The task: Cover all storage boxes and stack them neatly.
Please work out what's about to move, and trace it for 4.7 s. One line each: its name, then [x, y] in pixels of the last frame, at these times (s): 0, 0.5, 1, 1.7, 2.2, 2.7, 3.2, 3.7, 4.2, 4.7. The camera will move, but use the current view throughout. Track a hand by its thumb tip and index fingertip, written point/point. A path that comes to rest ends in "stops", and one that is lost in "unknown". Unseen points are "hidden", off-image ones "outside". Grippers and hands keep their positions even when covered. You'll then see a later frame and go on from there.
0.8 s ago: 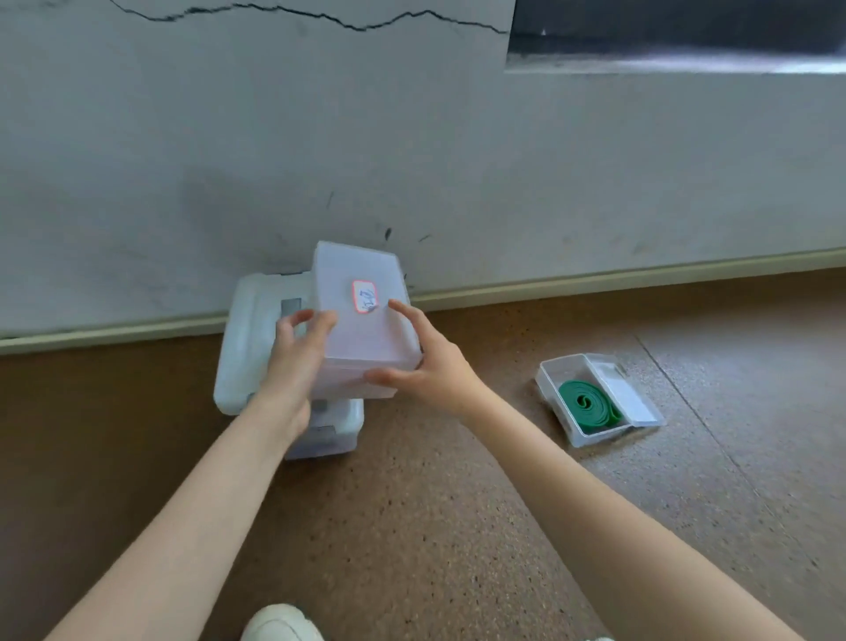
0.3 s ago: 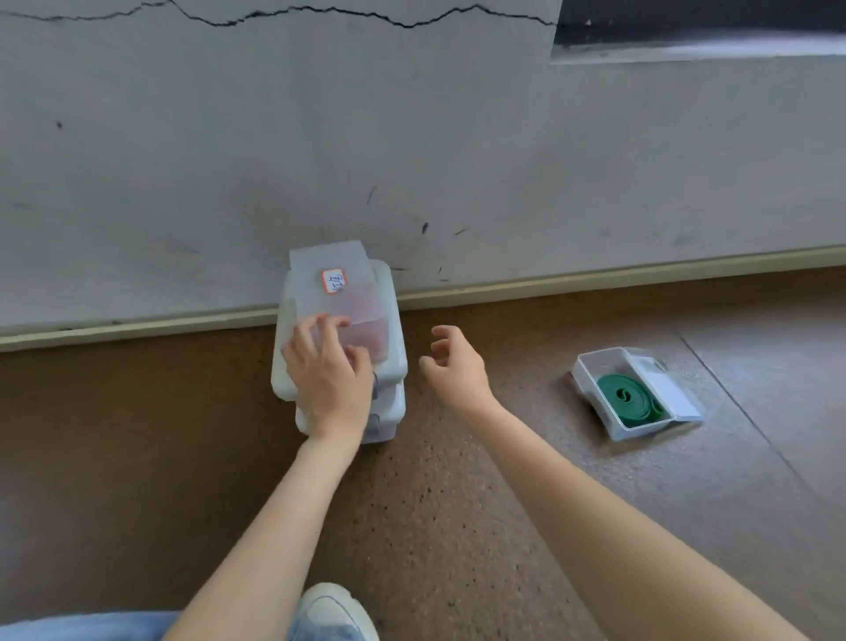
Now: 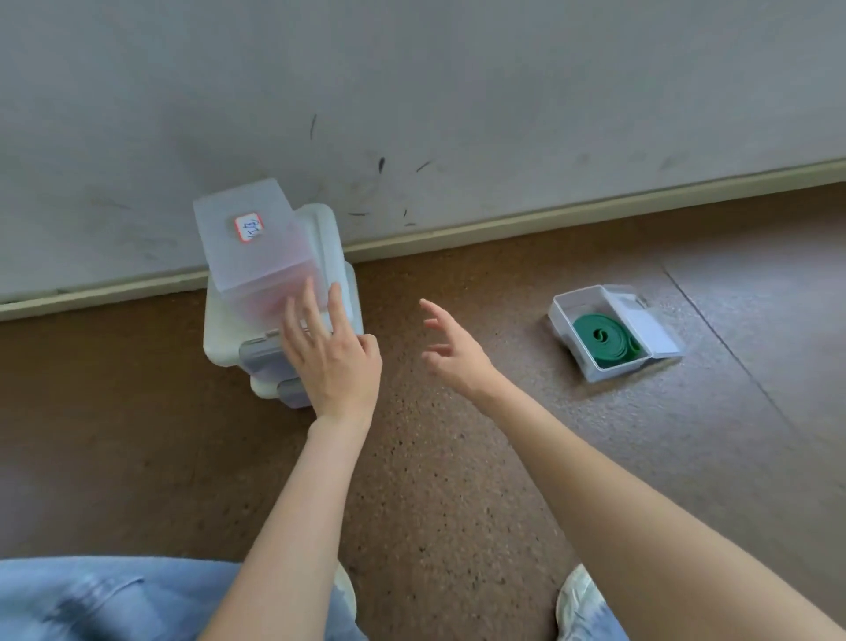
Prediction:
small hinged plastic box with green rolled band: [604, 333] [604, 333] [607, 327] [510, 375] [496, 371] [490, 374] [446, 286] [222, 190] [232, 192] [232, 192]
left hand: [354, 336]/[333, 292] [293, 334]/[250, 281] [490, 379]/[487, 351] [477, 386]/[459, 351] [454, 374]/[460, 371] [466, 374]/[459, 378] [445, 312]/[412, 285] [187, 193]/[193, 191] [200, 327]/[208, 331] [243, 338]/[252, 341]
right hand: [423, 352]/[420, 298] [337, 324]/[309, 278] [570, 358]/[572, 341] [528, 366]/[529, 358] [509, 359]/[512, 352] [495, 405]/[528, 372] [481, 297]/[486, 285] [226, 205]/[261, 187] [312, 320]/[353, 298] [292, 341]/[326, 330]

